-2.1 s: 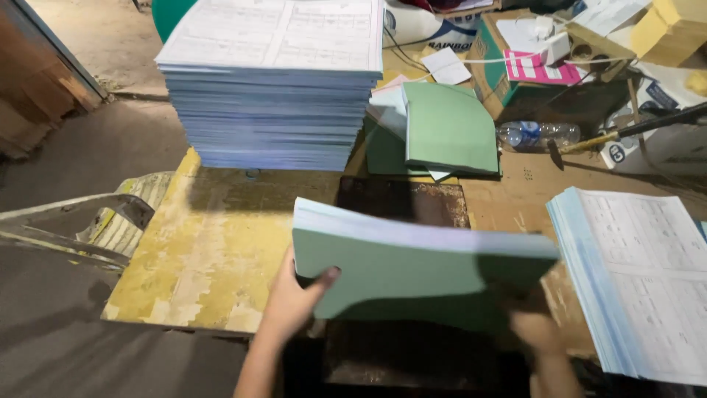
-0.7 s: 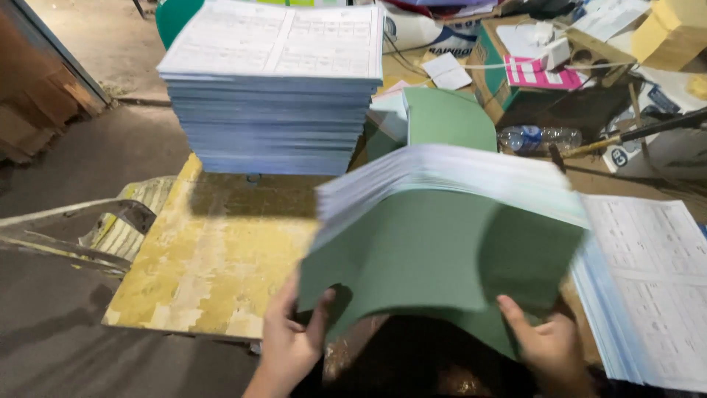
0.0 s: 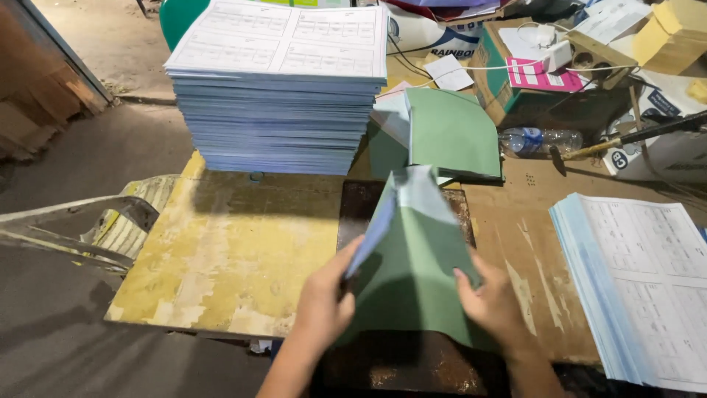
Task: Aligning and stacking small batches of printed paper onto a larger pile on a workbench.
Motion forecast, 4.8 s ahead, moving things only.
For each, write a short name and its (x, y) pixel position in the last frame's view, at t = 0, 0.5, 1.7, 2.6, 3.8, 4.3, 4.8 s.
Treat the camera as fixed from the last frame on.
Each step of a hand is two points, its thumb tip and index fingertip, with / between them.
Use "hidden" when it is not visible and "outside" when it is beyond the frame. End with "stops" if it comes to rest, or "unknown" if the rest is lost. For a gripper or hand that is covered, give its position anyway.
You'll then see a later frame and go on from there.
green-covered batch of paper: (413, 260) (425, 276) (428, 272) (422, 265) (429, 266) (431, 268) (435, 269)
left hand: (342, 291)/(358, 239) (341, 277)/(318, 233) (336, 281)/(324, 259) (339, 270)/(321, 247) (341, 272)/(326, 250) (351, 276)/(340, 247) (348, 273)/(331, 246)
right hand: (462, 276)/(465, 255) (510, 307)/(521, 248) (520, 301)/(524, 284) (499, 280)/(504, 263) (495, 287)/(516, 274) (521, 302)/(532, 281) (514, 288)/(526, 275)

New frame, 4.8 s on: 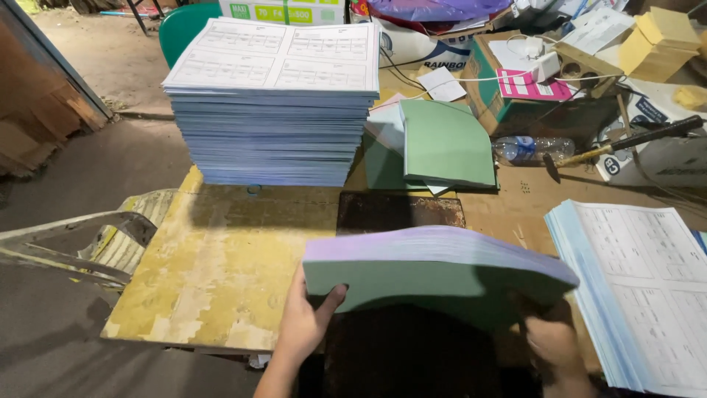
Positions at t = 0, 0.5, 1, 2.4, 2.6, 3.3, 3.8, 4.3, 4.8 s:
green-covered batch of paper: (431, 274) (433, 263) (434, 282) (389, 265) (428, 234) (450, 239) (448, 250) (468, 223) (443, 225)
left hand: (343, 280)/(327, 253) (350, 290)/(341, 258) (346, 294)/(331, 260) (323, 277)/(250, 272) (370, 268)/(350, 236) (405, 258)/(374, 229) (398, 257)/(368, 214) (394, 261)/(384, 212) (394, 273)/(384, 236)
right hand: (510, 291)/(521, 278) (503, 309)/(515, 313) (516, 304)/(541, 279) (447, 280)/(450, 267) (496, 261)/(502, 239) (484, 262)/(501, 243) (485, 273)/(489, 256) (478, 263)/(484, 262) (458, 263)/(479, 239)

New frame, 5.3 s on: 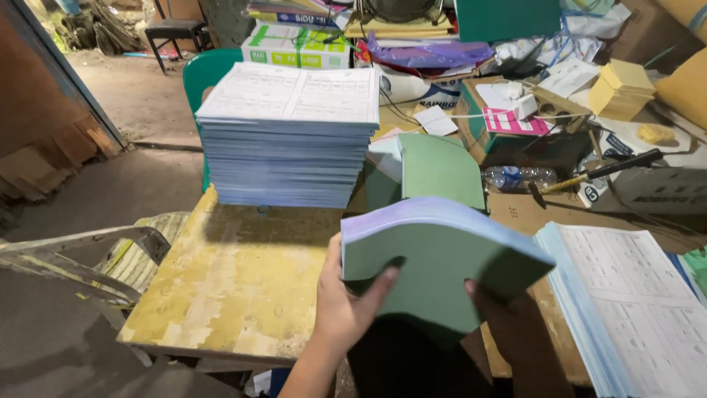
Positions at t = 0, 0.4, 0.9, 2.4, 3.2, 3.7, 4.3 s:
green-covered batch of paper: (433, 265) (443, 233) (432, 248) (440, 263) (438, 261) (439, 258) (414, 274)
left hand: (392, 267)/(362, 231) (386, 268)/(386, 235) (381, 266)/(370, 253) (392, 264)/(378, 235) (388, 272)/(379, 247) (385, 271)/(381, 249) (367, 289)/(346, 276)
right hand: (470, 285)/(471, 276) (457, 276)/(466, 274) (458, 270)/(471, 264) (470, 278)/(475, 276) (465, 284)/(474, 279) (462, 284)/(469, 282) (479, 270)/(458, 239)

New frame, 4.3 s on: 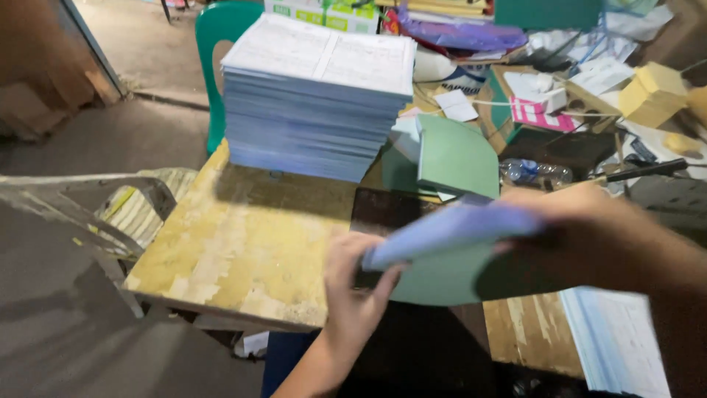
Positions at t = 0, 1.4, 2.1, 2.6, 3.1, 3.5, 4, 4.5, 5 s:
green-covered batch of paper: (447, 249) (436, 272) (448, 254) (429, 246) (439, 285) (428, 295) (393, 291) (413, 301) (426, 306)
left hand: (397, 258)/(376, 243) (365, 265)/(344, 245) (368, 268)/(350, 231) (373, 262)/(374, 237) (362, 280)/(349, 256) (361, 267)/(350, 254) (418, 297)/(420, 312) (426, 291)/(414, 278) (451, 297)/(425, 286)
right hand: (515, 251)/(496, 218) (509, 308)/(516, 299) (510, 310)/(513, 354) (472, 276)/(484, 279) (502, 308)/(514, 290) (485, 287)/(496, 275) (447, 315)/(450, 282) (493, 292)/(472, 280) (505, 296)/(467, 287)

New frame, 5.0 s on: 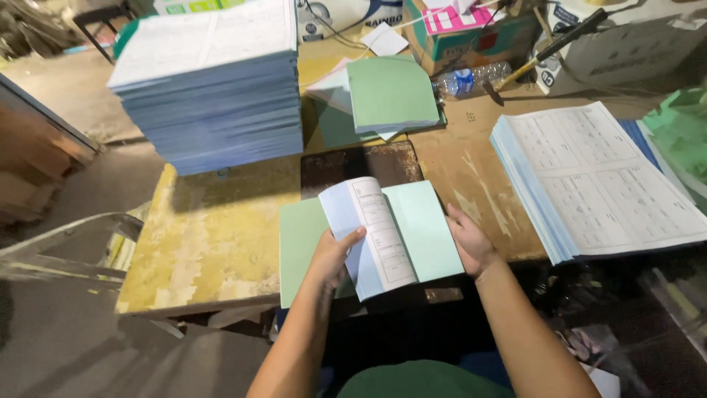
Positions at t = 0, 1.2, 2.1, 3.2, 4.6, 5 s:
green-covered batch of paper: (376, 241) (350, 244) (369, 251) (382, 205) (388, 210) (395, 235)
left hand: (380, 224)/(367, 224) (363, 233)/(365, 225) (276, 248)/(286, 233) (302, 219)/(292, 204) (305, 227)/(304, 218) (307, 227)/(309, 217)
right hand: (447, 208)/(418, 212) (387, 286)/(388, 240) (477, 249)/(453, 230) (450, 216)/(450, 214) (430, 211)/(435, 209) (493, 260)/(495, 253)

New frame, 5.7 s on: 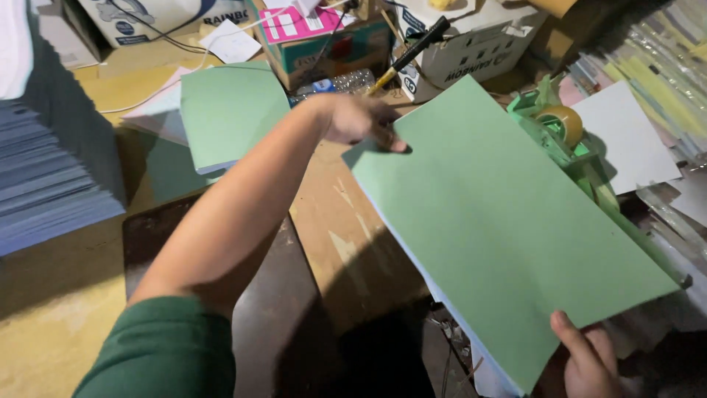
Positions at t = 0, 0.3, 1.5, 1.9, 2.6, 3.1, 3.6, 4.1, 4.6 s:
green-covered batch of paper: (508, 230) (497, 191) (482, 204) (477, 202) (474, 200) (471, 198) (481, 197) (481, 202) (477, 206)
left hand: (403, 150)/(398, 120) (415, 115)/(411, 119) (418, 135)/(404, 129) (417, 133)/(404, 136) (418, 132)/(405, 136) (414, 133)/(402, 132) (422, 132)/(408, 125) (443, 127)/(420, 122) (441, 130)/(415, 128)
right hand: (554, 327)/(559, 331) (540, 264)/(536, 242) (527, 261)/(526, 251) (519, 256)/(530, 231) (523, 261)/(525, 243) (524, 261)/(524, 244) (522, 256)/(528, 231) (519, 258)/(524, 234) (492, 252)/(504, 248)

